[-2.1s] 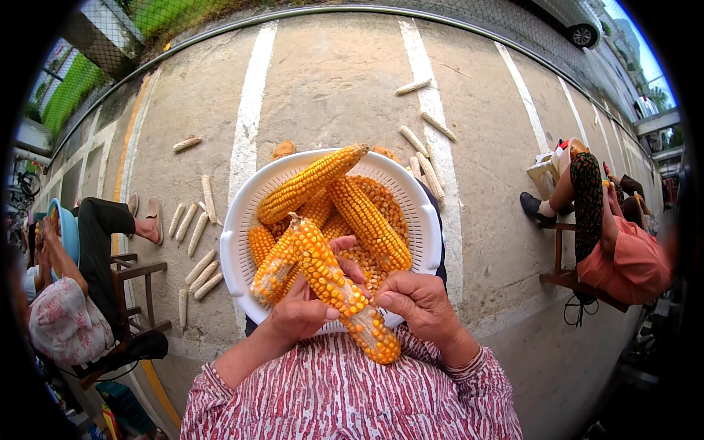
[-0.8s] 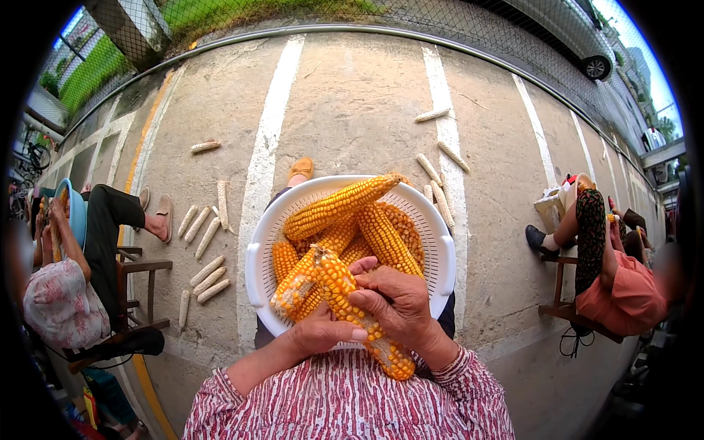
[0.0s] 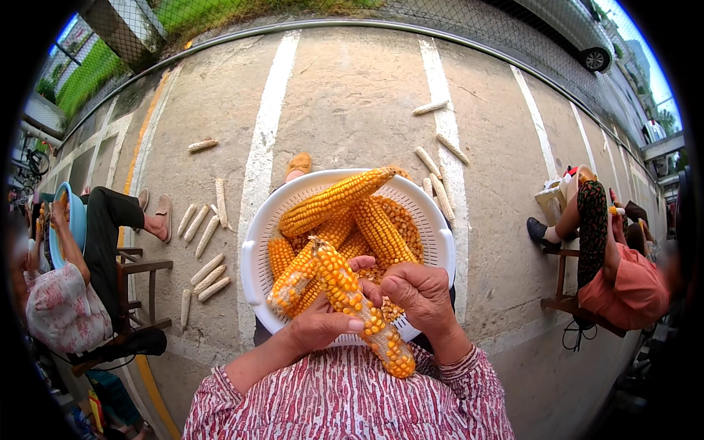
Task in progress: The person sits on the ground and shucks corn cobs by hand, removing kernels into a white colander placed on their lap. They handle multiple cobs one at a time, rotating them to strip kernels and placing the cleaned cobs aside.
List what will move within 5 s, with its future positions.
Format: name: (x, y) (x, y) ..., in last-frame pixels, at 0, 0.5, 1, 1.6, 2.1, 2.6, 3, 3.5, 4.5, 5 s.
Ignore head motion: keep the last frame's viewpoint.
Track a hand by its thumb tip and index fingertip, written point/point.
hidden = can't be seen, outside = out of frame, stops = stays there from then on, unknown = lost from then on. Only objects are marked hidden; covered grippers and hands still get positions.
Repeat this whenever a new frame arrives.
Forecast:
partly shelled yellow corn cob: (359, 307) (362, 307) (362, 306) (364, 300) (361, 294) (352, 281) (349, 281) (353, 286) (361, 291) (364, 289)
left hand: (357, 328)/(371, 266) (360, 328)/(375, 266) (363, 321)/(371, 263) (346, 281)/(371, 272) (335, 270)/(363, 271) (340, 281)/(359, 252) (352, 294)/(350, 260) (353, 294)/(353, 257) (375, 311)/(369, 263) (362, 306)/(368, 265)
right hand: (386, 283)/(379, 288) (524, 259)/(535, 250) (367, 306)/(362, 283) (478, 284)/(493, 257) (422, 333)/(443, 283) (383, 321)/(383, 294) (391, 302)/(377, 302) (407, 304)/(409, 325) (481, 254)/(498, 229) (384, 288)/(372, 271)

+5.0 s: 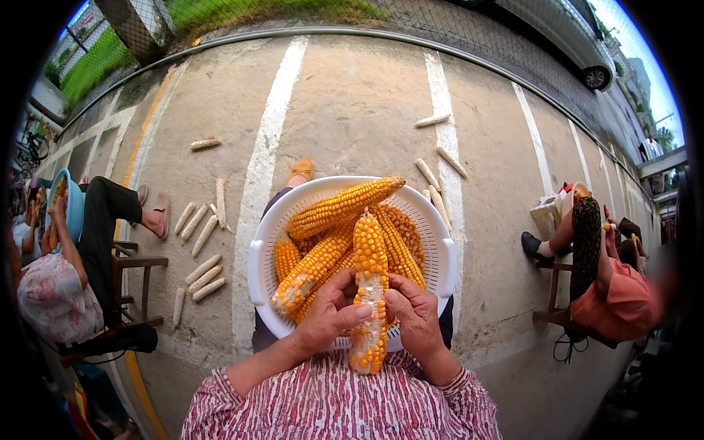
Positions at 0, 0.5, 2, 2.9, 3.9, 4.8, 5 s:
partly shelled yellow corn cob: (370, 293) (374, 291) (342, 276) stops
left hand: (370, 309)/(374, 270) (365, 297)/(374, 272) (339, 283)/(339, 257) (337, 287)/(335, 258) (343, 288)/(338, 260) (343, 282)/(344, 263) (346, 283)/(345, 264)
right hand: (389, 292)/(377, 276) (394, 286)/(377, 277) (420, 300)/(395, 301) (412, 300)/(422, 313) (385, 317)/(389, 290) (427, 301)/(422, 302) (413, 307)/(410, 298)

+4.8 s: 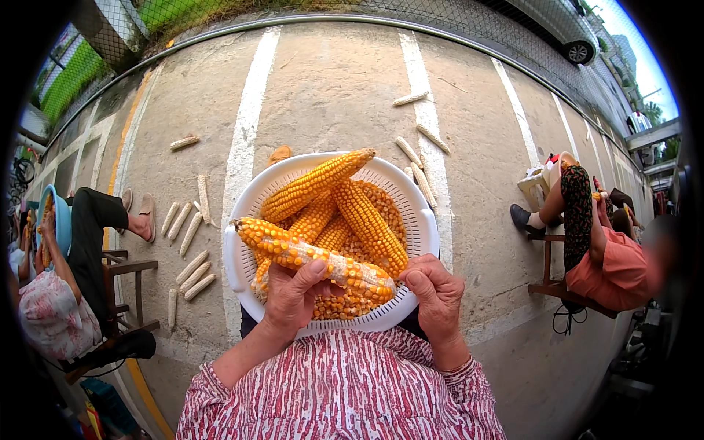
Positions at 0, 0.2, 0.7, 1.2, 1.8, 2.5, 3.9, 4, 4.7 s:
left hand: (318, 262)/(319, 243) (321, 263)/(320, 244) (326, 262)/(324, 250) (309, 261)/(315, 246) (296, 255)/(308, 244) (308, 276)/(307, 243) (338, 283)/(322, 232) stops
right hand: (408, 275)/(403, 277) (394, 282)/(390, 274) (370, 296)/(374, 284) (475, 260)/(475, 270) (450, 291)/(465, 238) (494, 262)/(484, 255) (352, 326)/(368, 276) (352, 325)/(368, 277) (362, 307)/(367, 297)

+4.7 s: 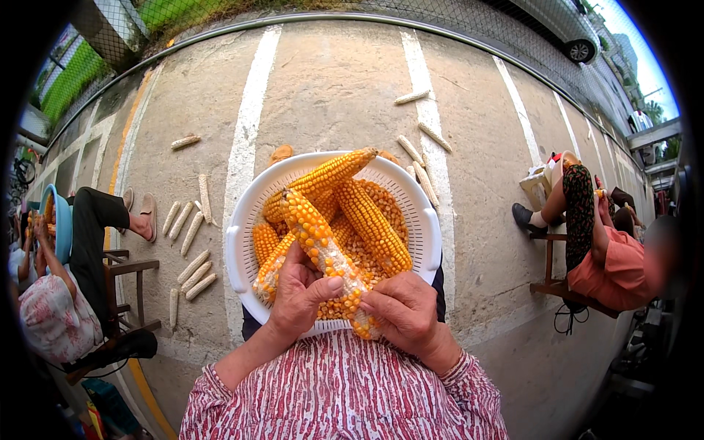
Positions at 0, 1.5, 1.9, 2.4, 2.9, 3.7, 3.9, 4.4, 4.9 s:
left hand: (340, 279)/(323, 230) (328, 282)/(325, 235) (348, 295)/(331, 231) (353, 290)/(327, 234) (351, 281)/(329, 236) (346, 289)/(338, 250) (346, 291)/(341, 253) (346, 295)/(333, 237) (357, 284)/(336, 238)
right hand: (364, 307)/(369, 298) (374, 289)/(348, 283) (352, 329)/(347, 272) (346, 326)/(349, 273) (344, 324)/(350, 270) (349, 325)/(348, 273) (350, 325)/(348, 275) (353, 323)/(350, 276) (347, 321)/(349, 278)

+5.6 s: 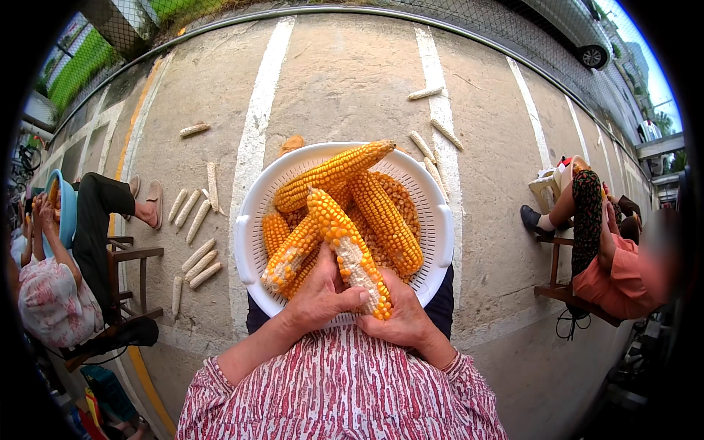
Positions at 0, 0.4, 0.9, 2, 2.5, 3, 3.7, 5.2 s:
partly shelled yellow corn cob: (351, 253) (353, 253) (345, 255) (421, 250) (424, 258) (422, 258) (420, 260) (412, 260)
left hand: (368, 294)/(352, 234) (366, 291)/(349, 231) (367, 282)/(343, 229) (350, 276)/(364, 260) (371, 286)/(372, 279) (378, 292)/(372, 278) (369, 284)/(370, 281) (379, 284)/(368, 282)
right hand: (362, 317)/(361, 274) (360, 320)/(359, 275) (355, 320)/(355, 280) (384, 304)/(390, 257) (390, 294)/(392, 264) (400, 280)/(401, 253) (398, 286)/(397, 260) (387, 295)/(378, 269)

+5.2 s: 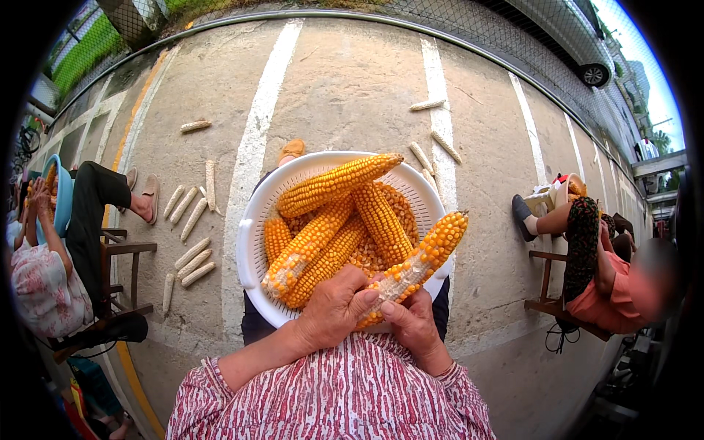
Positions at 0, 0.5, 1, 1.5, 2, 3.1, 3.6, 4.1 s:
partly shelled yellow corn cob: (411, 272) (412, 273) (409, 272) (395, 276) (389, 278) (356, 261) (361, 271) (376, 284)
left hand: (378, 294)/(367, 291) (372, 292)/(364, 293) (372, 293)/(370, 291) (377, 295)/(372, 279) (364, 284)/(367, 269) (343, 277)/(355, 258) (345, 265)/(359, 255) (351, 262)/(368, 254)
right hand: (385, 305)/(377, 279) (387, 307)/(380, 279) (388, 306)/(381, 278) (367, 317)/(365, 286) (359, 316)/(358, 288) (352, 318)/(350, 277) (356, 316)/(357, 278) (390, 310)/(367, 302)

